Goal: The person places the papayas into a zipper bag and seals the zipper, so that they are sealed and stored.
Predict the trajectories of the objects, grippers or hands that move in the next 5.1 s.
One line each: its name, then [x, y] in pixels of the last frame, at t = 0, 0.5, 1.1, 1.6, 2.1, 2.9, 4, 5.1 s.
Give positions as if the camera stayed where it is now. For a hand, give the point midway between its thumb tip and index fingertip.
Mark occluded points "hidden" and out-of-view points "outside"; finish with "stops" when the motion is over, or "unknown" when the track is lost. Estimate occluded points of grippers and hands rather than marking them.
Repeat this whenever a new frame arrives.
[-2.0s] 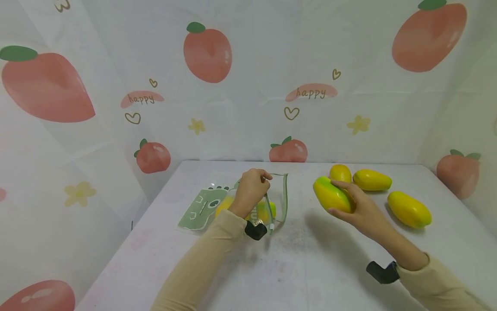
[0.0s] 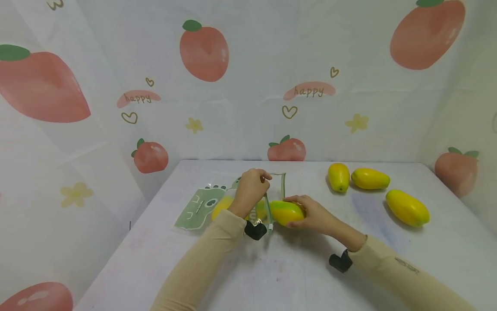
yellow papaya with green tip: [286, 213] [278, 212] [272, 211] [267, 209] [263, 209] stops
yellow papaya: [222, 208] [220, 209] [217, 210] [214, 211] [212, 211] [207, 212] stops
yellow papaya with green tip: [259, 210] hidden hidden hidden [227, 206] [224, 206] stops
right hand: [284, 213] [280, 212] [278, 210] [277, 208] [272, 208] [272, 214] [293, 208] [349, 181]

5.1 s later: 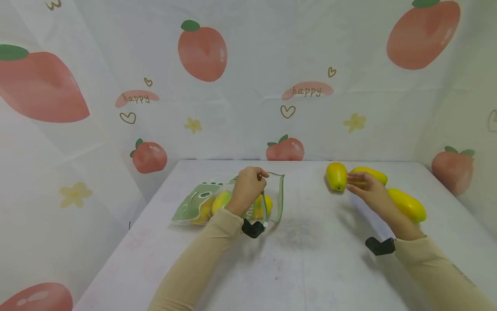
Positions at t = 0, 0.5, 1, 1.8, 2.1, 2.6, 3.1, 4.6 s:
yellow papaya: [336, 176] [336, 176] [336, 176] [332, 176] [332, 176] [330, 177] [325, 170] [291, 205]
right hand: [347, 180] [342, 164] [337, 161] [333, 167] [334, 170] [331, 170] [326, 162] [288, 202]

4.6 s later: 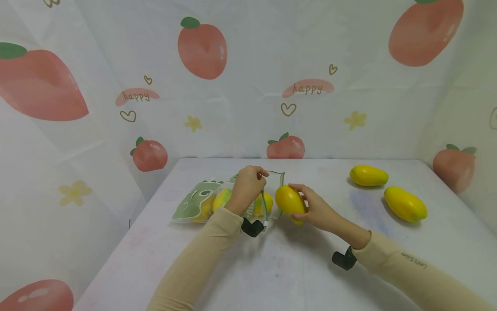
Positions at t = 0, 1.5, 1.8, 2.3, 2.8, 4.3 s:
yellow papaya: [291, 204] [269, 207] [265, 208] [259, 209] [256, 210] [255, 210]
right hand: [288, 201] [272, 209] [271, 209] [267, 209] [268, 212] [324, 171]

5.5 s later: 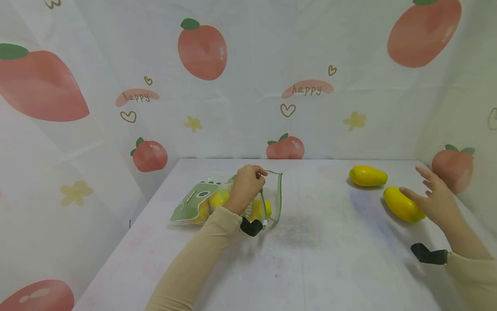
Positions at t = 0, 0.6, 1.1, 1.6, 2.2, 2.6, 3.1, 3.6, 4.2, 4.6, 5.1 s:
large yellow papaya: [404, 204] [404, 204] [403, 205] [401, 205] [393, 189] [373, 181] [340, 188] [309, 202] [286, 214] [277, 212] [273, 211]
right hand: [411, 177] [410, 190] [410, 195] [406, 196] [397, 181] [376, 175] [339, 184] [306, 199] [282, 211] [276, 211] [270, 209]

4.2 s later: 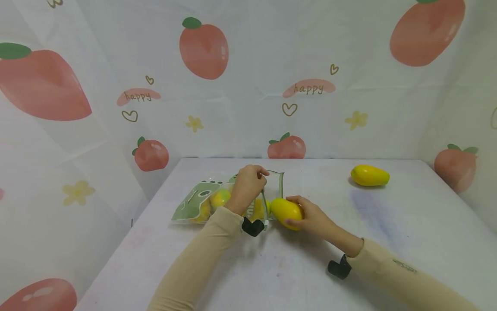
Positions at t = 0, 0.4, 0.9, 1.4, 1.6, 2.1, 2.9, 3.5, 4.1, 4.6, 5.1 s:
large yellow papaya: [287, 213] [279, 212] [275, 211] [271, 209] [269, 209] [263, 208] [259, 209] stops
right hand: [284, 210] [277, 210] [272, 209] [272, 207] [273, 208] [269, 207] [269, 213] [271, 212] [283, 194] [328, 164] [365, 153]

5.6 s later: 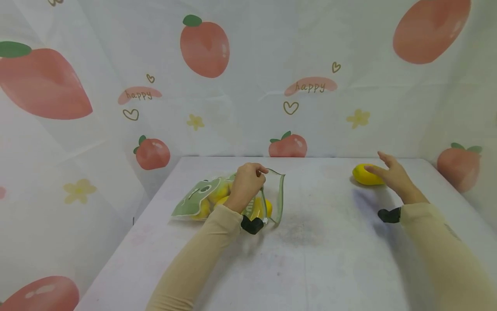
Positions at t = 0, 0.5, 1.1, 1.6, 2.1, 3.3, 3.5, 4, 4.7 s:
yellow papaya: [370, 175] [369, 174] [364, 176] [363, 177] [355, 181] [323, 184] [316, 187] [301, 201] [289, 214]
right hand: [374, 158] [369, 168] [367, 173] [367, 174] [357, 178] [324, 183] [317, 187] [301, 202] [290, 214]

